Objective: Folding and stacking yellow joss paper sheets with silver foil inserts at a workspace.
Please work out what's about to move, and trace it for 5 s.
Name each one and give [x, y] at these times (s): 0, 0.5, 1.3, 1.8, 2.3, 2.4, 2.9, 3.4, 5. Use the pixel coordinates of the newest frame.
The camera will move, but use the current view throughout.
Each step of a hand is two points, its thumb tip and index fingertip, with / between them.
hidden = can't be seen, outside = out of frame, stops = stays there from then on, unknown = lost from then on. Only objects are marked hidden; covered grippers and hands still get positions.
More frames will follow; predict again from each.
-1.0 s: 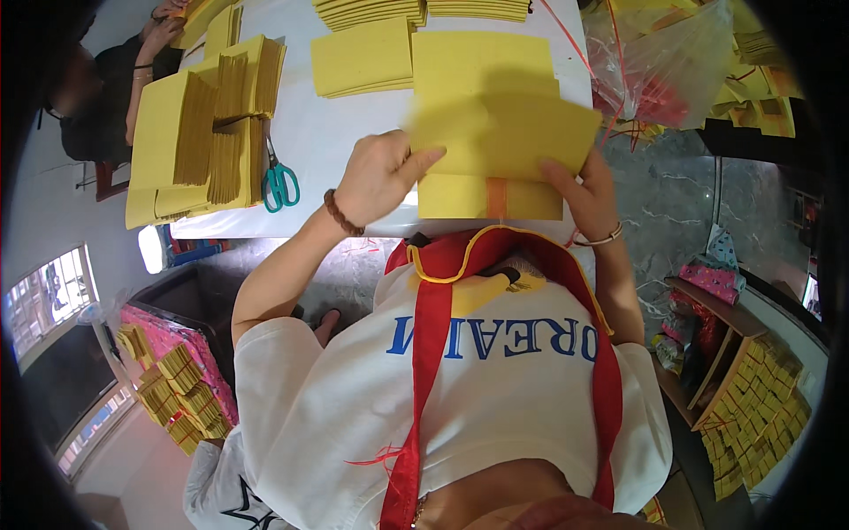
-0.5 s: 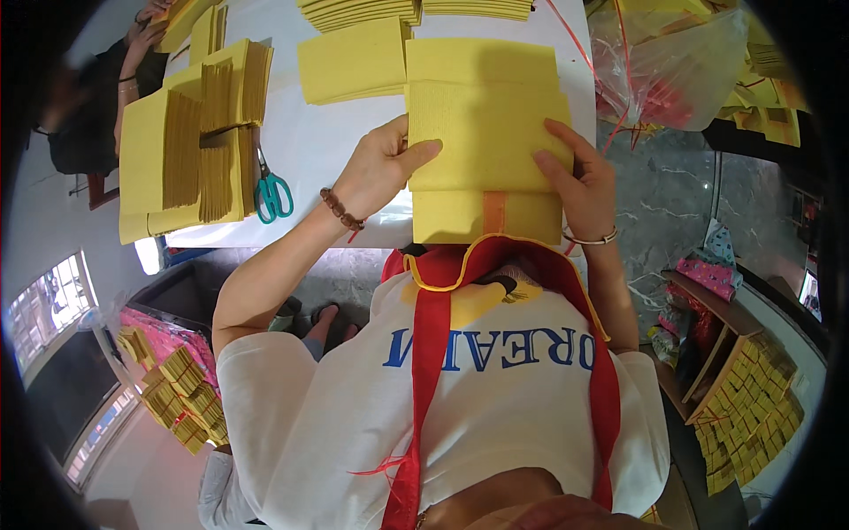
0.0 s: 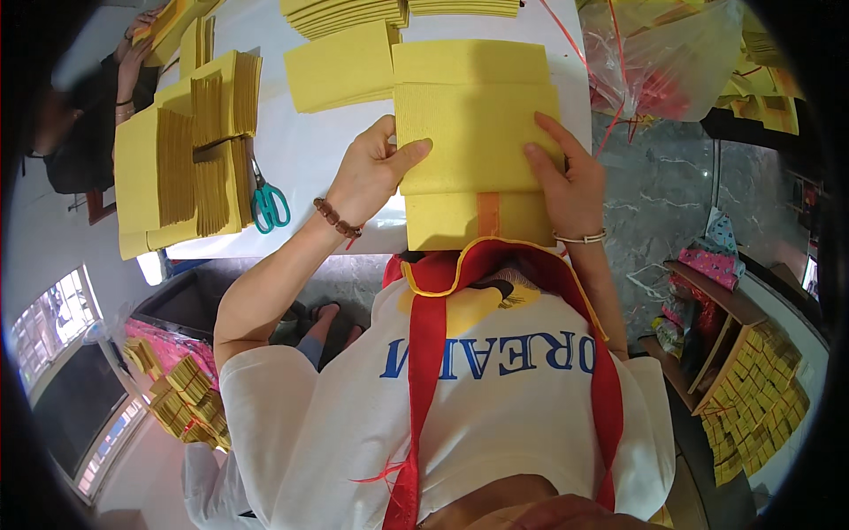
yellow joss paper sheet with silver foil: [478, 138] [481, 137] [477, 137] [337, 55] [356, 63] [355, 62] [343, 61] stops
yellow joss paper sheet with silver foil: [471, 64] [471, 64] [471, 64] [471, 64] [471, 64] [471, 64] [471, 64] [481, 130] [489, 140]
left hand: [428, 144]/[424, 139] [496, 164]/[515, 117] [490, 190]/[509, 137] [330, 82]/[335, 45] [356, 97]/[368, 61] [355, 98]/[366, 59] [414, 179]/[434, 140] [459, 235]/[458, 223] [429, 172]/[429, 152]
right hand: [530, 149]/[538, 120] [531, 145]/[537, 117] [544, 209]/[539, 139] [582, 171]/[576, 132] [550, 179]/[542, 159] [554, 179]/[549, 155] [535, 177]/[533, 170] [546, 170]/[529, 171] [541, 180]/[544, 141]

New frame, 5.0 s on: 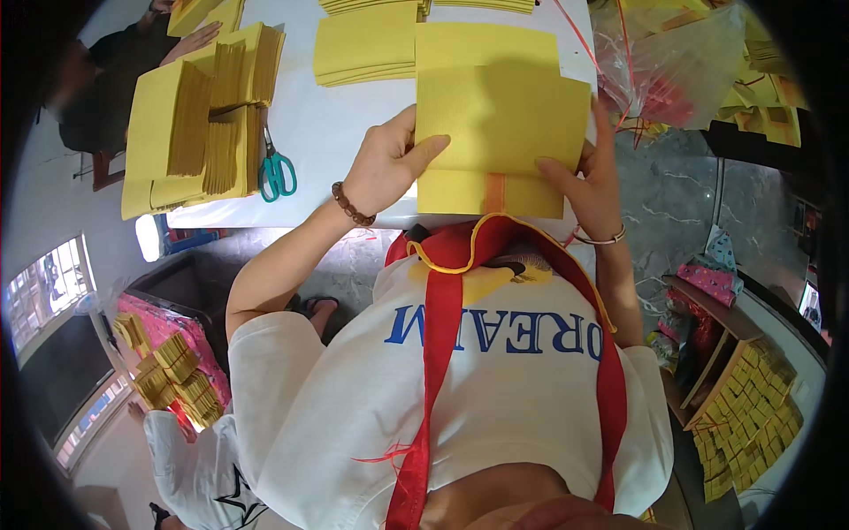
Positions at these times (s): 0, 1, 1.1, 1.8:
left hand: [440, 139]/[441, 122] [440, 110]/[424, 47] [445, 105]/[434, 39] [498, 163]/[507, 104]
right hand: [549, 152]/[552, 118] [541, 136]/[549, 106] [540, 136]/[548, 107] [497, 200]/[515, 143]

